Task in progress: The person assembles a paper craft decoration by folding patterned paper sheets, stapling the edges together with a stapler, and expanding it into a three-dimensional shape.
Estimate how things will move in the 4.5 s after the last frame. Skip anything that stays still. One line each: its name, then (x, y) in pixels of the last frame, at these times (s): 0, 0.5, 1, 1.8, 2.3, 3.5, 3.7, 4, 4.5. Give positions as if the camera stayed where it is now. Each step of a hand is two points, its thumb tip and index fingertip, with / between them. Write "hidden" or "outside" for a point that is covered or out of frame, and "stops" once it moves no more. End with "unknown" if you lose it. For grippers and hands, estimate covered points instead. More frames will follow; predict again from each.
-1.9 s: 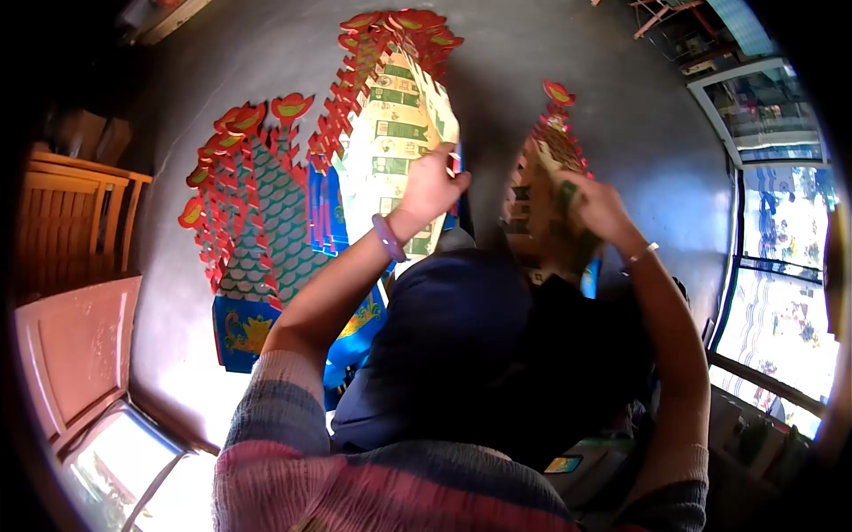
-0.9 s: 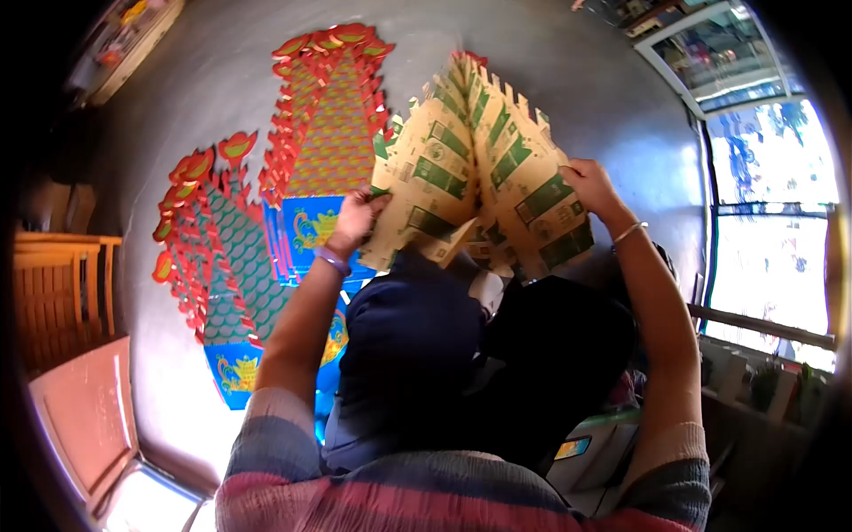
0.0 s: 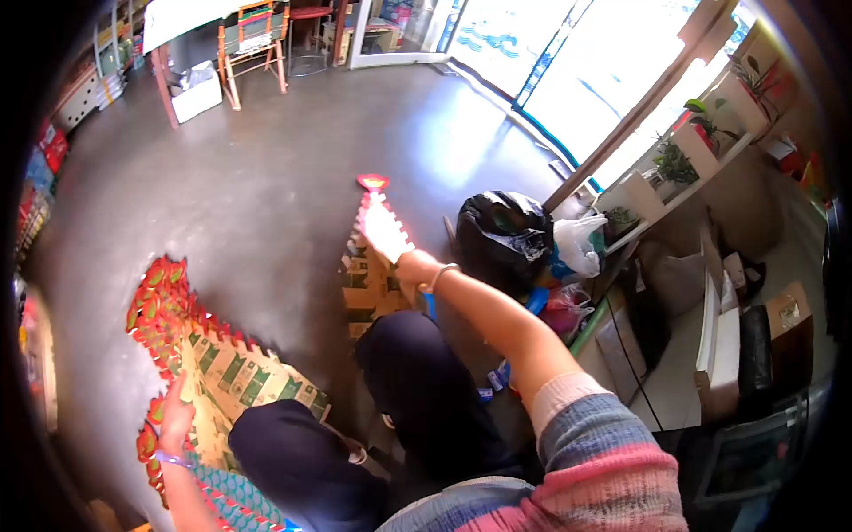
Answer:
folded gold-patterned paper sheet with blue base: (226, 379) (208, 376) (211, 431) (290, 453) stops
second folded gold-patterned paper sheet with blue base: (379, 266) (307, 267) (249, 310) (379, 356) (383, 364) (398, 355) stops
left hand: (188, 407)/(176, 369) (173, 341)/(175, 344) (200, 347)/(193, 338) (344, 522)/(337, 518) (358, 512)/(358, 493) (348, 517)/(362, 490) (349, 517)/(362, 490) unknown
right hand: (404, 275)/(410, 272) (322, 276)/(331, 272) (226, 417)/(246, 404) (382, 377)/(340, 386) (376, 481)/(365, 474) (380, 470)/(371, 467) (381, 470)/(370, 468) unknown

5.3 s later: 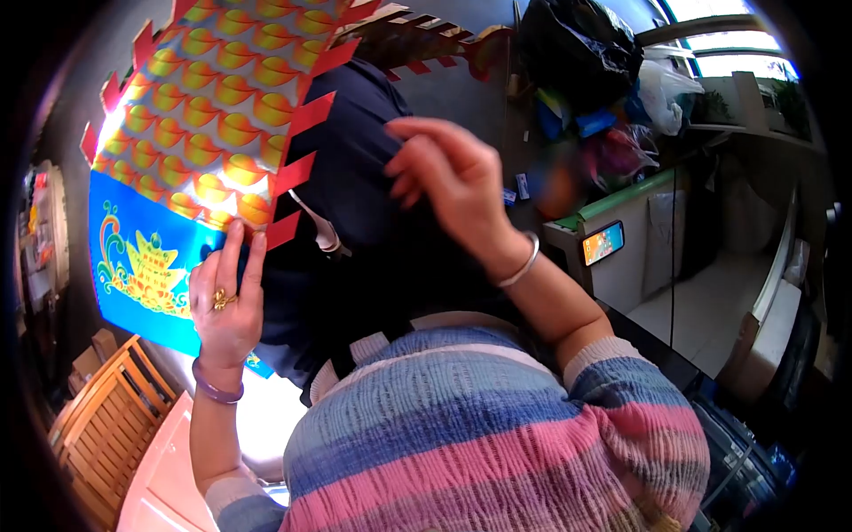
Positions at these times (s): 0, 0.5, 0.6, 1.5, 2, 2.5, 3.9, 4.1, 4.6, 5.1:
folded gold-patterned paper sheet with blue base: (200, 153) (215, 106) (216, 104) (175, 185) (171, 212) (170, 216) (171, 172) (178, 165) (180, 164) (185, 157)
second folded gold-patterned paper sheet with blue base: (393, 47) (391, 39) (391, 37) (306, 75) (256, 135) (243, 144) (342, 41) (358, 34) (370, 28) (409, 9)
white and silver plier stapler: hidden (430, 151) (430, 151) (397, 197) (330, 250) (314, 247) (325, 298) (326, 299) (349, 297) (459, 130)
left hand: (245, 273)/(258, 235) (238, 277)/(255, 236) (237, 277)/(253, 236) (231, 297)/(237, 253) (231, 297)/(230, 265) (229, 288)/(222, 268) (295, 207)/(289, 160) (303, 181)/(292, 158) (304, 182)/(295, 165) (289, 213)/(289, 193)
right hand: (413, 145)/(392, 130) (430, 181)/(442, 149) (436, 175)/(442, 148) (452, 271)/(423, 217) (387, 301)/(369, 254) (364, 295)/(355, 255) (381, 323)/(380, 286) (379, 321)/(383, 286) (402, 321)/(385, 274) (493, 197)/(489, 153)

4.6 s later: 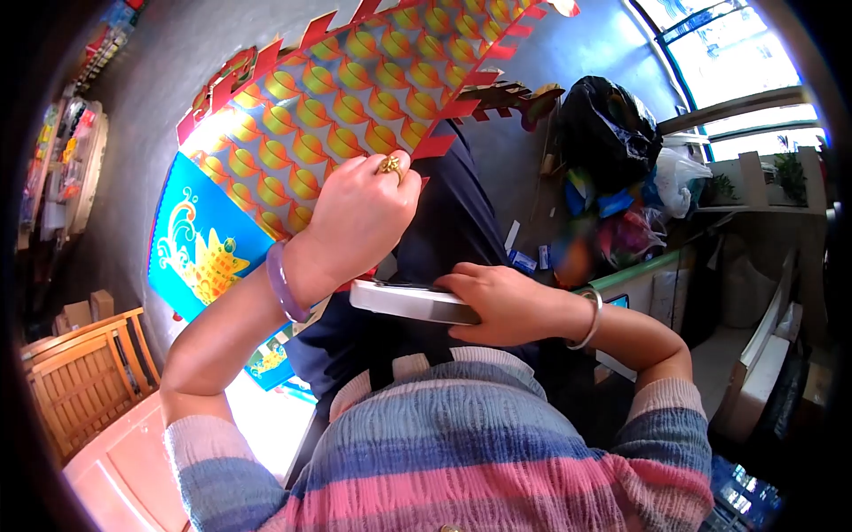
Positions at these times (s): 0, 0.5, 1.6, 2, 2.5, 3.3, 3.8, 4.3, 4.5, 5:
folded gold-patterned paper sheet with blue base: (306, 146) (313, 142) (304, 154) (301, 154) (299, 153) (238, 111) (298, 108) (309, 96) (335, 83) (335, 69)
second folded gold-patterned paper sheet with blue base: (486, 100) (515, 94) hidden hidden hidden (336, 319) (353, 308) (372, 263) (392, 250) (414, 217)
white and silver plier stapler: (415, 302) (522, 189) (488, 170) (478, 162) (470, 163) (455, 261) (448, 284) (552, 215) (540, 217) (572, 227)
left hand: (406, 199)/(406, 182) (389, 219)/(395, 202) (385, 213)/(384, 206) (381, 212)/(382, 206) (378, 214)/(381, 207) (398, 121)/(435, 72) (424, 131)/(447, 102) (424, 113)/(432, 97) (429, 117)/(446, 94) (428, 106)/(451, 85)
right hand: (456, 330)/(445, 291) (540, 243)/(539, 211) (518, 224)/(517, 195) (509, 215)/(512, 195) (504, 213)/(509, 195) (470, 303)/(476, 274) (447, 321)/(460, 294) (530, 279)/(522, 255) (513, 243)/(526, 245) (469, 169)/(464, 151)

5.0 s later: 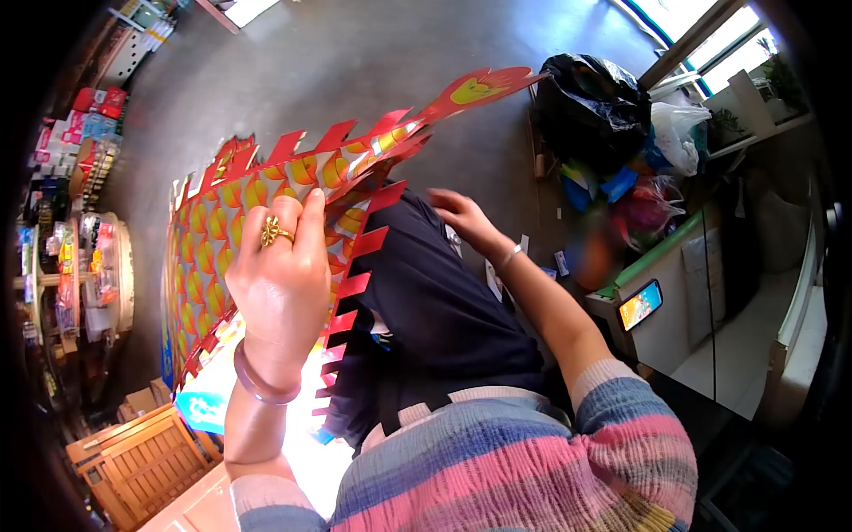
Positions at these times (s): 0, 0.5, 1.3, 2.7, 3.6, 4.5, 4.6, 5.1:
folded gold-patterned paper sheet with blue base: (216, 239) (189, 231) (189, 246) (202, 256) (206, 255) (216, 254) (217, 251) (210, 251)
second folded gold-patterned paper sheet with blue base: (319, 326) (274, 321) (275, 333) (288, 331) (295, 328) (305, 318) (308, 318) (301, 321)
left hand: (305, 222)/(314, 195) (228, 241)/(223, 222) (311, 221)/(307, 202) (330, 211)/(314, 192) (343, 204)/(325, 200) (335, 196)/(323, 188) (334, 196)/(322, 189) (332, 197)/(319, 194)
right hand: (436, 213)/(430, 195) (337, 157)/(333, 138) (382, 186)/(369, 161) (398, 191)/(393, 189) (396, 188)/(392, 187) (469, 174)/(454, 175) (498, 195)/(493, 196) (491, 297)/(509, 275)

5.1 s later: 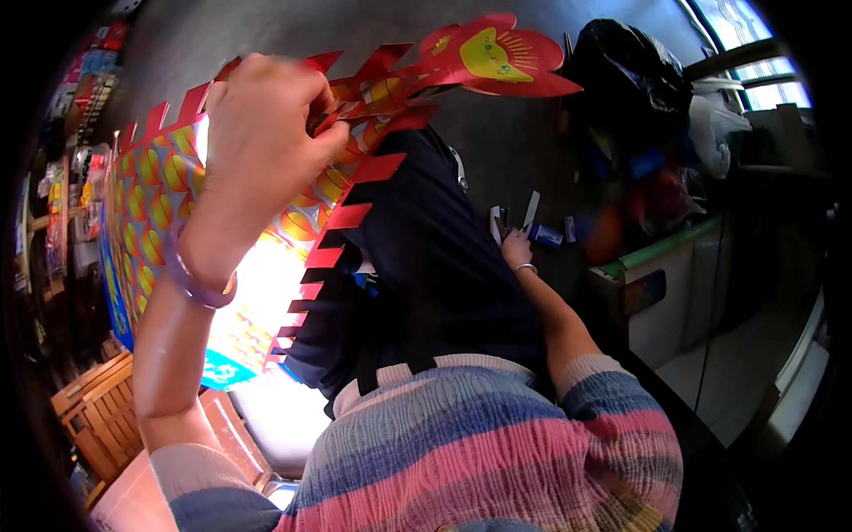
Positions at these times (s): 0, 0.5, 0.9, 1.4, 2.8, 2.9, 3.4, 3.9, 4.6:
folded gold-patterned paper sheet with blue base: (166, 186) (152, 198) (147, 209) (146, 211) hidden hidden (201, 199) (200, 200) (236, 231)
second folded gold-patterned paper sheet with blue base: (273, 273) (261, 285) (257, 288) (253, 296) hidden hidden (187, 118) (184, 92) (312, 274)
white and silver plier stapler: (501, 229) (521, 186) (472, 153) (441, 147) (379, 160) (369, 163) (376, 199) (467, 194) (551, 135)
right hand: (492, 251)/(514, 232) (521, 229)/(514, 200) (492, 196)/(492, 171) (467, 184)/(470, 160) unknown

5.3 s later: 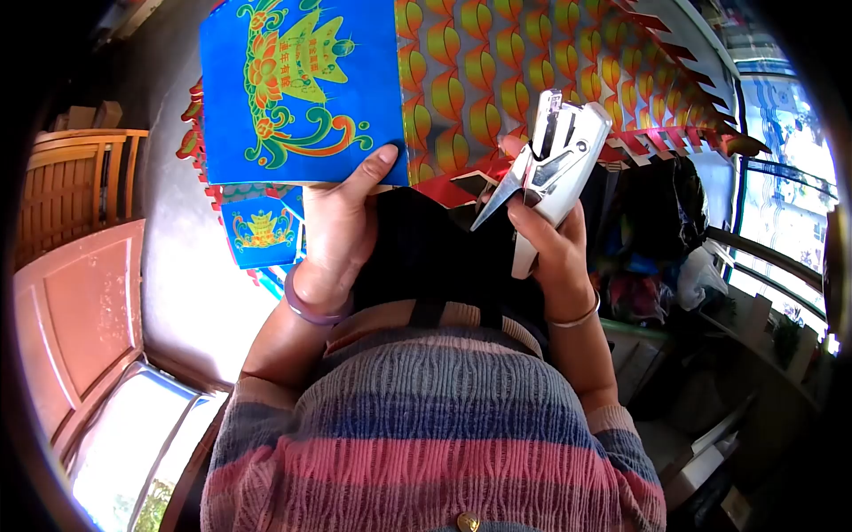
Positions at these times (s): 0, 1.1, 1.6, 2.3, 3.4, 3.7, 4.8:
folded gold-patterned paper sheet with blue base: (446, 93) (465, 81) (496, 70) outside (537, 71) (527, 69) (527, 72)
second folded gold-patterned paper sheet with blue base: (473, 184) (510, 162) (540, 164) outside (549, 101) (536, 98) (549, 98)
white and silver plier stapler: (552, 170) (510, 290) (523, 301) (523, 301) hidden hidden hidden
left hand: (390, 153)/(364, 120) (369, 149)/(356, 120) (365, 152)/(347, 123) outside (503, 70)/(496, 67) (489, 72)/(481, 68) (496, 81)/(488, 79)
right hand: (514, 212)/(513, 158) (532, 330)/(549, 275) (667, 142)/(649, 145) (724, 62)/(721, 61) (601, 121)/(599, 122) (595, 110)/(595, 110) (517, 95)/(512, 97)

